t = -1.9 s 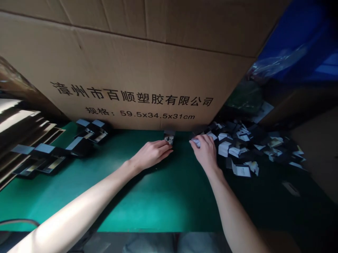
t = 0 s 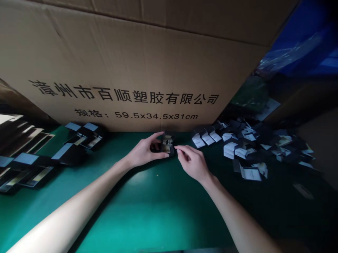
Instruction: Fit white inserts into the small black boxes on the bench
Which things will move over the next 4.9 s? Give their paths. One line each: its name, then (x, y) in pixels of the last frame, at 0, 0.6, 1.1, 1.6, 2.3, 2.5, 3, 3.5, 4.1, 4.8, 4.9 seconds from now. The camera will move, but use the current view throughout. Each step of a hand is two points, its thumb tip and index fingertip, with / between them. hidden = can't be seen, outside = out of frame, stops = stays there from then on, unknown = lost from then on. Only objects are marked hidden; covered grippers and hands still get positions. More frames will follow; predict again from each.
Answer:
small black box with open flap: (167, 145) (167, 142) (167, 141) (167, 142) (167, 142) (168, 142) (167, 142) (167, 143) (166, 136) (166, 140) (166, 140)
white folded paper insert: (261, 169) (261, 169) (261, 169) (261, 169) (261, 169) (265, 167) (261, 159) (168, 144) (170, 143) (167, 142) (165, 143)
left hand: (169, 155)/(164, 131) (168, 151)/(162, 129) (169, 150)/(163, 129) (169, 150)/(163, 128) (170, 150)/(163, 128) (169, 151)/(163, 128) (170, 152)/(164, 129) (169, 154)/(165, 130) (169, 149)/(162, 126) (166, 150)/(166, 130) (164, 150)/(166, 131)
right hand: (180, 150)/(173, 149) (265, 142)/(261, 136) (266, 156)/(266, 152) (277, 158)/(277, 155) (272, 162)/(271, 157) (262, 172)/(264, 161) (265, 164)/(266, 159) (171, 139)/(170, 142) (172, 139)/(172, 145) (169, 142)/(167, 144) (167, 144)/(165, 145)

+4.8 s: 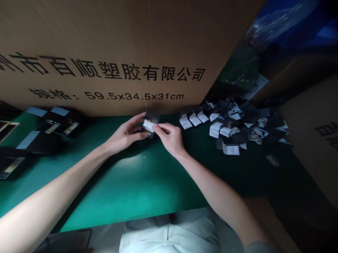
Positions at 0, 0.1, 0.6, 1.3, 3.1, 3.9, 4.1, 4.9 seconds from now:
small black box with open flap: (150, 124) (150, 124) (150, 126) (149, 128) (147, 131) (146, 136) (149, 134) (150, 133)
white folded paper insert: (149, 126) (148, 127) (147, 128) (149, 128) (150, 130) (148, 136) stops
left hand: (150, 134)/(150, 114) (148, 134)/(149, 114) (148, 133)/(150, 116) (151, 132)/(147, 121) (148, 130)/(148, 125) (151, 132)/(151, 131) (153, 138)/(156, 129) (145, 136)/(155, 122)
right hand: (152, 126)/(151, 128) (150, 128)/(149, 129) (147, 129)/(150, 132) (150, 128)/(159, 129) (158, 139)/(152, 139) (149, 130)/(149, 126) (151, 129)/(150, 119) (151, 133)/(148, 119)

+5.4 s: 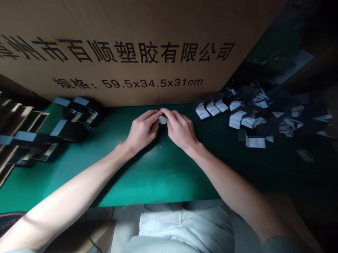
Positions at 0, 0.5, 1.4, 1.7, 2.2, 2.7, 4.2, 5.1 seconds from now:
small black box with open flap: (163, 119) (162, 120) (162, 120) (162, 119) (162, 118) (162, 120) (156, 111) (163, 110)
white folded paper insert: hidden hidden hidden hidden hidden hidden (154, 110) (163, 109)
left hand: (155, 122)/(165, 113) (154, 123)/(165, 117) (155, 122)/(161, 115) (156, 121)/(163, 111) (156, 121)/(162, 109) (157, 122)/(162, 109) (156, 116)/(150, 109) (159, 111)/(159, 105)
right hand: (170, 119)/(160, 110) (169, 120)/(162, 112) (168, 121)/(161, 111) (167, 120)/(163, 110) (168, 118)/(162, 108) (168, 120)/(162, 108) (165, 116)/(164, 102) (167, 113)/(166, 111)

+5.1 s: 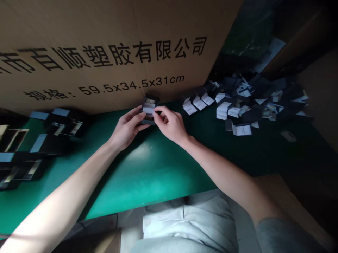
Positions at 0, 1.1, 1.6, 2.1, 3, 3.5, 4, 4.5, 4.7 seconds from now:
small black box with open flap: (149, 112) (146, 112) (148, 114) (148, 115) (148, 115) (142, 114) (144, 112) (154, 113) (154, 114)
white folded paper insert: (148, 110) (146, 111) (147, 113) (147, 114) (146, 112) (142, 111) (143, 110) (154, 113) (154, 114)
small stack of white folded paper inserts: (233, 112) (233, 112) (233, 112) (230, 113) (153, 139) (148, 135) (154, 130) (154, 124) (153, 124)
left hand: (145, 113)/(145, 107) (146, 118)/(144, 105) (146, 119)/(145, 106) (146, 119)/(146, 107) (144, 119)/(144, 105) (138, 113)/(139, 102) (141, 113)/(139, 100) (152, 117)/(152, 109) (150, 116)/(154, 112)
right hand: (154, 114)/(153, 112) (208, 103)/(203, 97) (242, 114)/(238, 108) (232, 114)/(232, 112) (164, 132)/(160, 127) (163, 134)/(157, 128) (160, 134)/(157, 126) (159, 127)/(156, 123) (159, 128)/(156, 124)

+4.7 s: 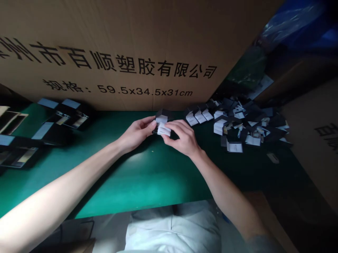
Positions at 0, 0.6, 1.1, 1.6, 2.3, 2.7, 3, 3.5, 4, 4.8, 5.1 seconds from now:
left hand: (159, 122)/(161, 118) (159, 124)/(161, 117) (160, 122)/(161, 118) (161, 127)/(161, 115) (161, 128)/(161, 119) (161, 126)/(162, 119) (160, 129)/(160, 119) (164, 136)/(163, 119) (164, 135)/(164, 118) (163, 135)/(166, 119) (160, 133)/(164, 117)

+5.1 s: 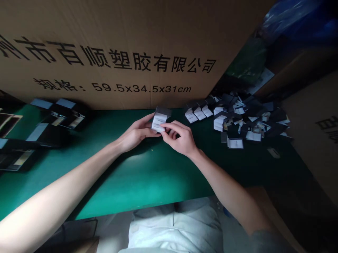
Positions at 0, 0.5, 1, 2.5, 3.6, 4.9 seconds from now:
small black box with open flap: (161, 119) (161, 121) (161, 122) (163, 120) (153, 122) (152, 124)
white folded paper insert: (160, 117) (160, 121) (160, 121) (161, 119) (155, 121) (154, 122)
left hand: (158, 132)/(163, 114) (161, 134)/(165, 114) (163, 136)/(164, 115) (161, 127)/(164, 112) (163, 132)/(159, 121) (161, 125)/(158, 122)
right hand: (163, 132)/(158, 128) (162, 135)/(159, 131) (163, 136)/(157, 131) (163, 132)/(158, 130) (165, 127)/(171, 137) (164, 128)/(170, 137)

